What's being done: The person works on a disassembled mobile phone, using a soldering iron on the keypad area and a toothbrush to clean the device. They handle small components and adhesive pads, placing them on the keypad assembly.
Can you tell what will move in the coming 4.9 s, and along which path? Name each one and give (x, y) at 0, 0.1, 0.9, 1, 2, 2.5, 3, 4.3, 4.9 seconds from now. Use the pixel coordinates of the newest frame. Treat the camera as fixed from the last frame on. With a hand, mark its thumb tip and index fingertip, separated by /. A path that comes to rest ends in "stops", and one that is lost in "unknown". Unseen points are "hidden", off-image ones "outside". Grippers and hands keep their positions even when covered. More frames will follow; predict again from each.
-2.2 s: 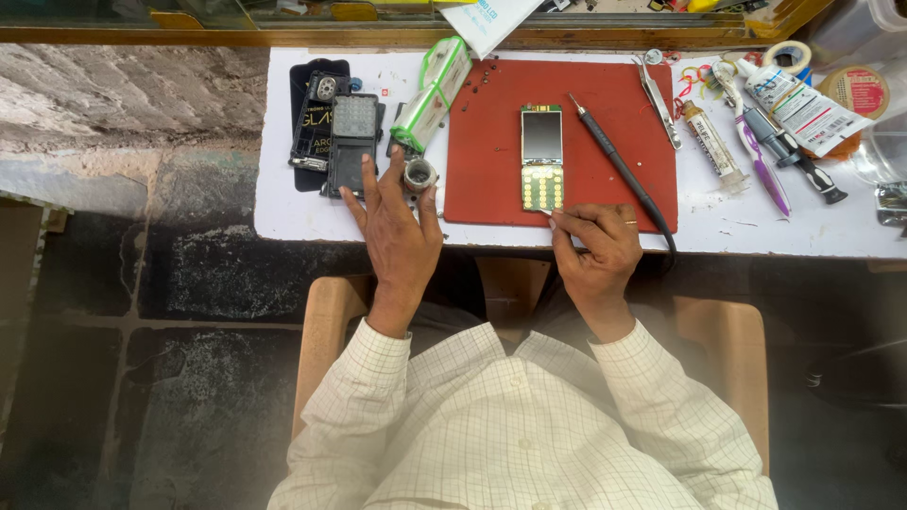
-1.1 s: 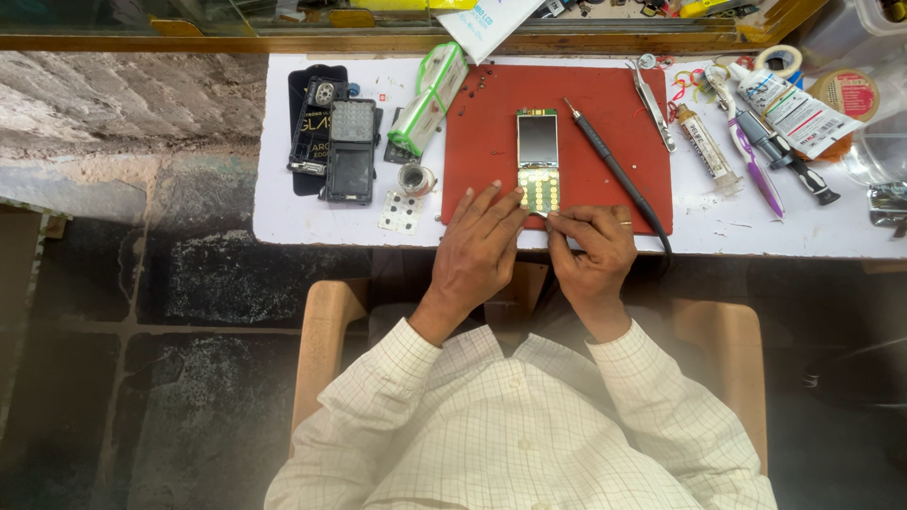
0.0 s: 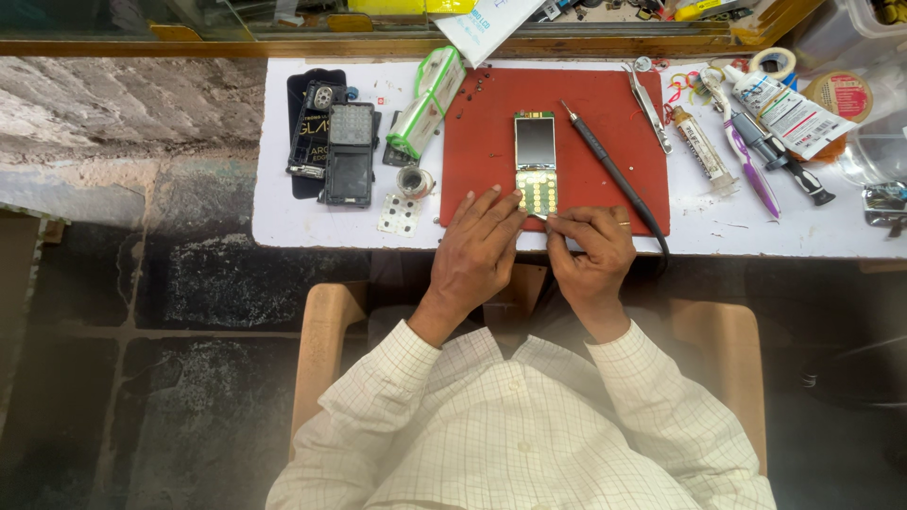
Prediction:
small open jar of solder paste: (412, 181) (412, 181) (473, 203) (479, 210) (486, 218) (485, 218) (486, 220) (392, 188) (387, 185)
small thin metal blade: (540, 217) (548, 217) (519, 209) (518, 209) (511, 207) (516, 210) hidden (550, 215) (543, 216)
left hand: (517, 232)/(522, 212) (519, 233)/(524, 212) (473, 220)/(473, 177) (481, 226)/(484, 180) (481, 236)/(495, 185) (480, 235)/(492, 184) (481, 237)/(494, 188) (408, 206)/(390, 162) (508, 222)/(523, 200)
right hand: (553, 224)/(550, 221) (558, 222)/(560, 219) (529, 211)/(526, 205) (517, 210)/(510, 204) (523, 208)/(518, 204) (527, 213)/(523, 206) (522, 222)/(516, 216) (551, 224)/(550, 220) (550, 223)/(550, 219)

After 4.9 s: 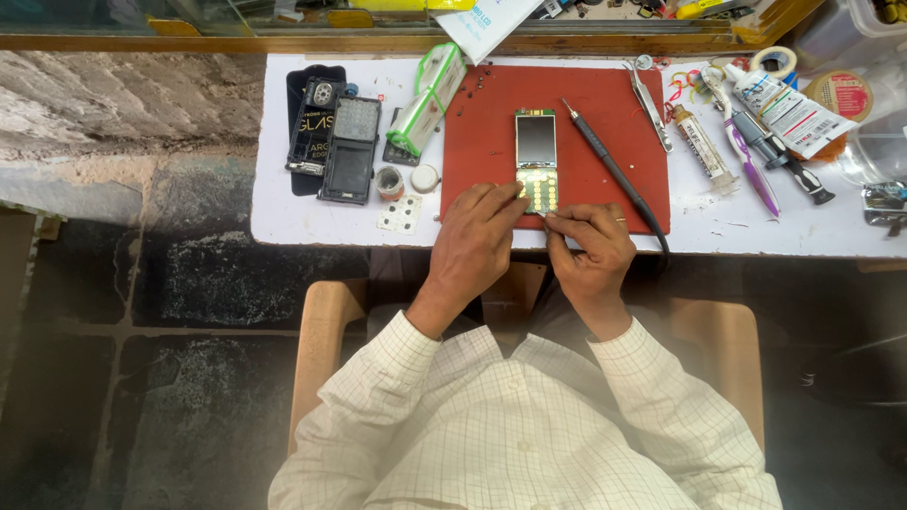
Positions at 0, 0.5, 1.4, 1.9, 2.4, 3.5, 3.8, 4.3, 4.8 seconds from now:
black soldering iron: (612, 169) (612, 169) (611, 167) (613, 227) (644, 267) (631, 251) (643, 245) (629, 252) (615, 262)
small thin metal blade: (543, 214) (541, 215) (651, 155) stops
left hand: (508, 220)/(523, 199) (507, 224)/(522, 198) (508, 221)/(522, 198) (617, 222)/(614, 232) (639, 269)/(642, 292) (531, 204)/(510, 100) (533, 208)/(522, 79) (534, 209)/(536, 88) (533, 206)/(534, 88)
right hand: (550, 221)/(550, 218) (551, 222)/(549, 218) (605, 187)/(626, 170) (620, 245)/(616, 234) (636, 329)/(678, 280) (602, 243)/(603, 234) (631, 235)/(628, 228) (605, 246)/(608, 230) (589, 252)/(591, 240)

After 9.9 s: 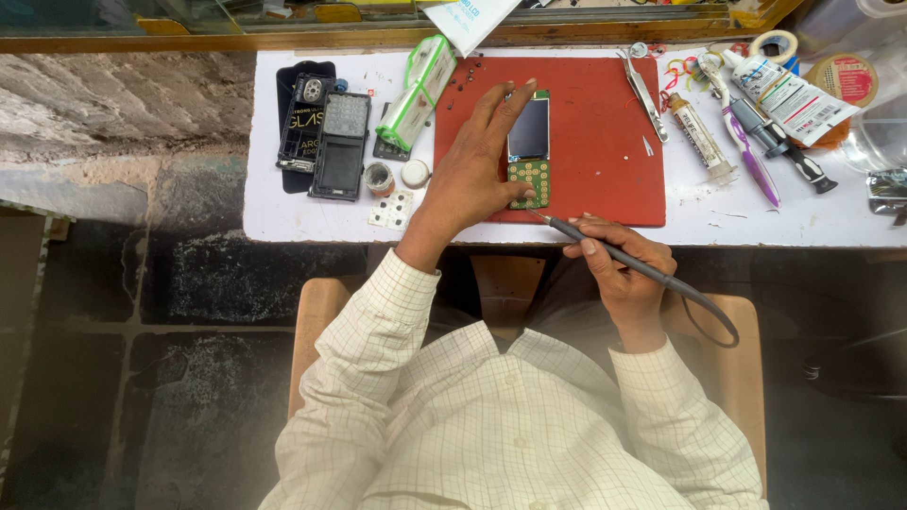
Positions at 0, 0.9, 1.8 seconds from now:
black soldering iron: (607, 251) (607, 249) (644, 253)
right hand: (586, 240)/(584, 228) (587, 237)/(586, 227) (631, 242)/(624, 229)

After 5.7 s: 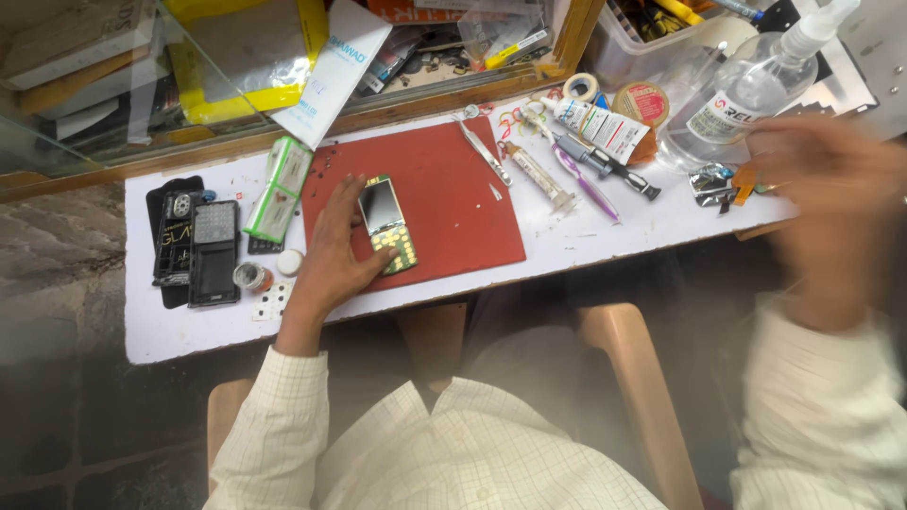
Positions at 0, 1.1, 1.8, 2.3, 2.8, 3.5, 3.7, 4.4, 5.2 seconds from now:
phone circuit board with screen: (387, 224) (403, 210) (404, 208) (412, 206) stops
purple and white toothbrush: (571, 167) hidden hidden (535, 407) (488, 300) (462, 280) (470, 281) (473, 264) (506, 239)
left hand: (393, 252)/(359, 177) (411, 243)/(384, 162) (412, 237)/(391, 164) (427, 231)/(402, 173) (409, 251)/(413, 224) (415, 252)/(402, 198) (416, 254)/(402, 201) stops

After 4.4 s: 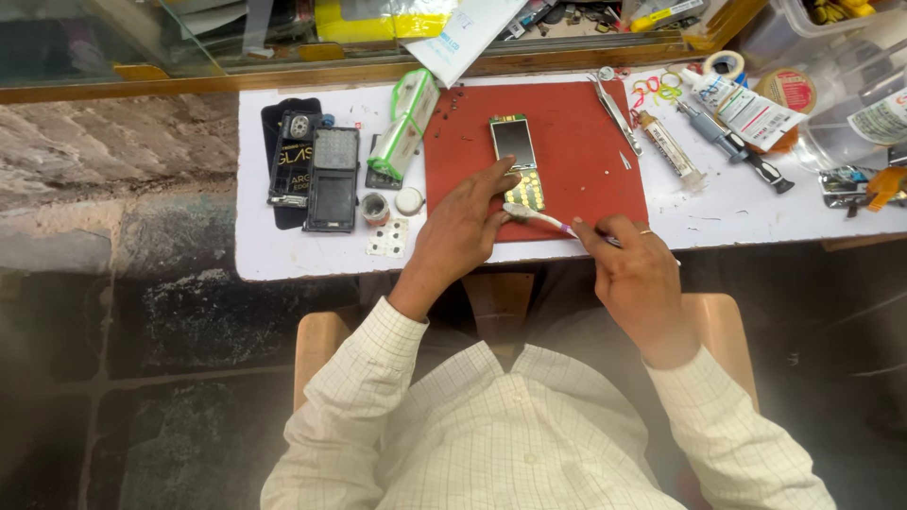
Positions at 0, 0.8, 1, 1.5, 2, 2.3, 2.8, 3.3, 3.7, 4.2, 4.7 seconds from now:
purple and white toothbrush: (574, 231) (611, 211) (582, 216) (646, 196) (655, 225) (649, 233) (642, 231) (635, 235) (638, 232) (636, 230) (534, 246)
black phone midframe with speaker: (293, 160) (293, 160) (293, 160) (293, 160) (293, 160) (293, 160) (299, 150) (307, 141) (263, 112) (233, 113) (304, 122)
phone front housing with keypad: (333, 178) (333, 178) (333, 178) (333, 178) (333, 178) (333, 178) (333, 178) (333, 178) (317, 154) (359, 146) (359, 146)
left hand: (507, 216)/(508, 156) (509, 219)/(509, 156) (509, 219)/(510, 156) (384, 167)/(370, 138) (614, 480)/(639, 468) outside (301, 176)/(268, 177) (306, 162)/(278, 162) (271, 126)/(262, 133) (242, 119)/(237, 117) (260, 161)/(298, 124)
right hand: (609, 253)/(583, 226) (635, 226)/(599, 202) (628, 231)/(592, 205) (660, 211)/(654, 191) (657, 241)/(659, 216) (652, 247)/(653, 223) (649, 248)/(650, 229) (640, 248)/(643, 229) (643, 245)/(645, 226) (639, 243)/(643, 228) (551, 263)/(549, 239)

